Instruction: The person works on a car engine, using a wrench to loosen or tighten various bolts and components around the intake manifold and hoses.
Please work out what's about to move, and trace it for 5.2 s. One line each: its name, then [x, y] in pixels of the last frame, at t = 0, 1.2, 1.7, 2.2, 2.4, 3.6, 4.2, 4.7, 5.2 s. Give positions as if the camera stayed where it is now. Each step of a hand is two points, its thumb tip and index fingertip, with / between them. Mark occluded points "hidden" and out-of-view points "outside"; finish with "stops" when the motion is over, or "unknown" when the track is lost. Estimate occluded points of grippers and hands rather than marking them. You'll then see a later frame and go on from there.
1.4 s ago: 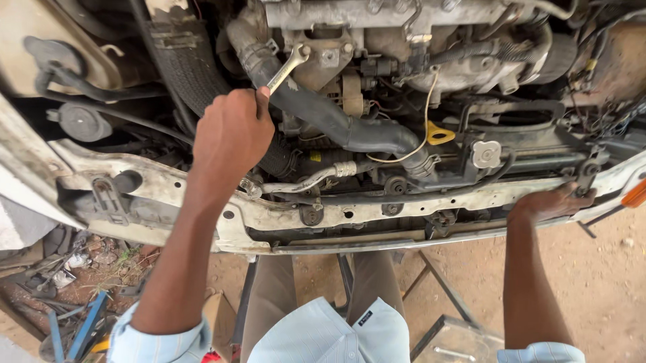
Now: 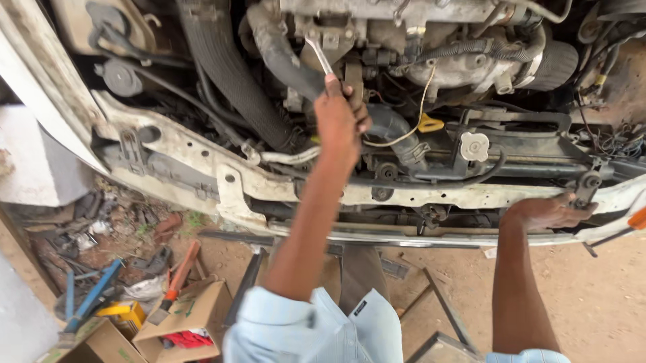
silver combination wrench: [325, 65] [292, 63] [327, 71] [308, 74] [297, 62] [296, 69] [309, 71] [324, 52] [304, 70]
left hand: [329, 73]/[348, 96] [283, 66]/[273, 90] [325, 80]/[349, 86] [307, 98]/[319, 124] [288, 73]/[282, 100] [286, 78]/[287, 109] [300, 80]/[307, 113] [311, 73]/[315, 107] [295, 79]/[296, 109]
right hand: [581, 197]/[596, 202] [579, 196]/[591, 204] [573, 194]/[585, 197] [579, 195]/[590, 198] [579, 194]/[590, 200] [570, 194]/[582, 197] stops

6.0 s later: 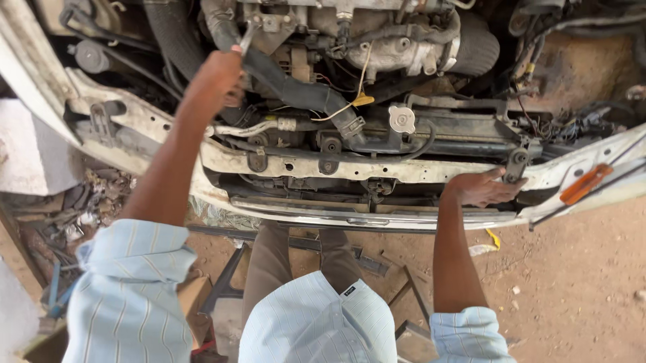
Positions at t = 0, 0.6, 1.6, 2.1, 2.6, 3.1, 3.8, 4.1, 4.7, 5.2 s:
silver combination wrench: [244, 43] [258, 56] [219, 36] [215, 36] [216, 39] [220, 36] [228, 45] [231, 48] [244, 42] [245, 54]
left hand: [239, 47]/[246, 75] [270, 68]/[284, 86] [203, 38]/[193, 43] [195, 32]/[191, 35] [203, 35]/[194, 49] [203, 36]/[197, 37] [216, 52]/[211, 75] [222, 60]/[220, 77] [255, 45]/[268, 45] [253, 63]/[267, 75]
right hand: [507, 171]/[525, 176] [509, 167]/[527, 180] [506, 173]/[528, 185] [513, 177]/[532, 186] [513, 178]/[532, 187] [509, 177]/[529, 186] [513, 176]/[531, 184] [515, 176]/[535, 184] stops

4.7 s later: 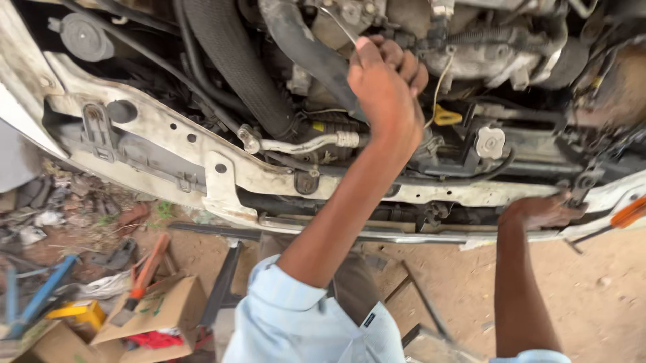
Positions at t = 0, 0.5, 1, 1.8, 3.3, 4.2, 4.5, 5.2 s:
silver combination wrench: [346, 31] [338, 46] [334, 32] [291, 12] [297, 21] [347, 29] [369, 33] [283, 29]
left hand: [361, 38]/[383, 41] [348, 60]/[365, 79] [343, 48]/[356, 69] [279, 20]/[248, 40] [287, 43]/[263, 65] outside/[406, 14] [370, 48]/[386, 73] [270, 31]/[253, 79]
right hand: [578, 196]/[585, 204] [575, 196]/[588, 204] [575, 197]/[588, 205] [569, 197]/[582, 204] [565, 197]/[576, 203] [572, 200]/[582, 209] stops

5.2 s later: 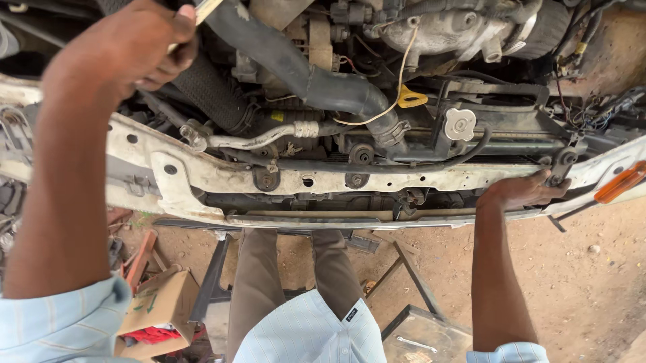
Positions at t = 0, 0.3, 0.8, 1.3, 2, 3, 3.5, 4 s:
silver combination wrench: [204, 12] [217, 9] [213, 8] [236, 8] [247, 2] [295, 89] [316, 125] [333, 225]
left hand: [189, 15]/[176, 74] [201, 8]/[176, 59] [191, 24]/[193, 34] [213, 37]/outside [225, 54]/outside [391, 7]/outside [309, 183]/[327, 163] [313, 245]/[316, 240]

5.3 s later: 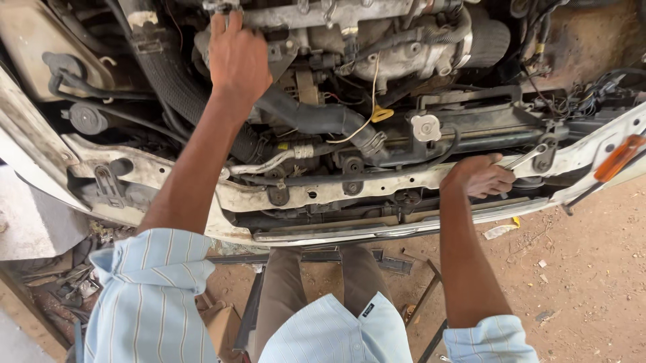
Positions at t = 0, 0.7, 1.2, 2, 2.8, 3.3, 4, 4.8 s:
silver combination wrench: [518, 161] [523, 159] [528, 156] [529, 153] [255, 116] [223, 97] [218, 78] [213, 64]
left hand: [259, 62]/[248, 59] [231, 84]/[213, 71] [145, 225]/[144, 233] [149, 211]/[155, 218] [139, 218]/[148, 219] [134, 218]/[140, 220] [137, 216]/[147, 215] [141, 216]/[150, 216]
right hand: [500, 157]/[500, 171] [508, 154]/[503, 167] [514, 151]/[510, 165] [531, 150]/[539, 164] [256, 142]/[257, 113] [223, 107]/[228, 101] [211, 88]/[209, 77] [196, 69]/[193, 61]

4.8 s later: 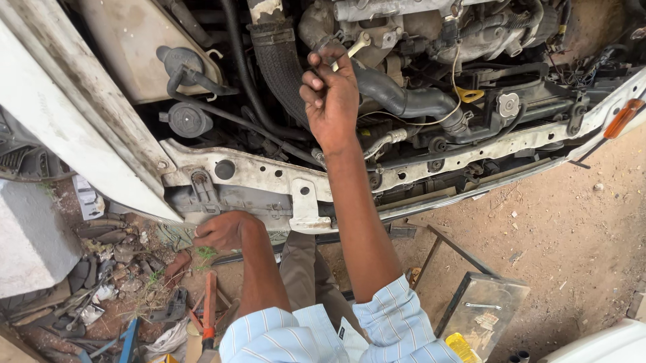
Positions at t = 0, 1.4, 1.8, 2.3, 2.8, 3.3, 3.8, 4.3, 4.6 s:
silver combination wrench: [344, 57] [375, 68] [386, 71] [384, 66] [399, 66] [330, 73] [334, 51] [320, 47] [324, 46]
right hand: [318, 64]/[323, 55] [389, 91]/[373, 80] [405, 74]/[380, 79] [398, 75]/[384, 86] [399, 86]/[384, 91] [326, 77]/[314, 74] [325, 50]/[309, 49] [310, 45]/[298, 43] [314, 45]/[301, 39]

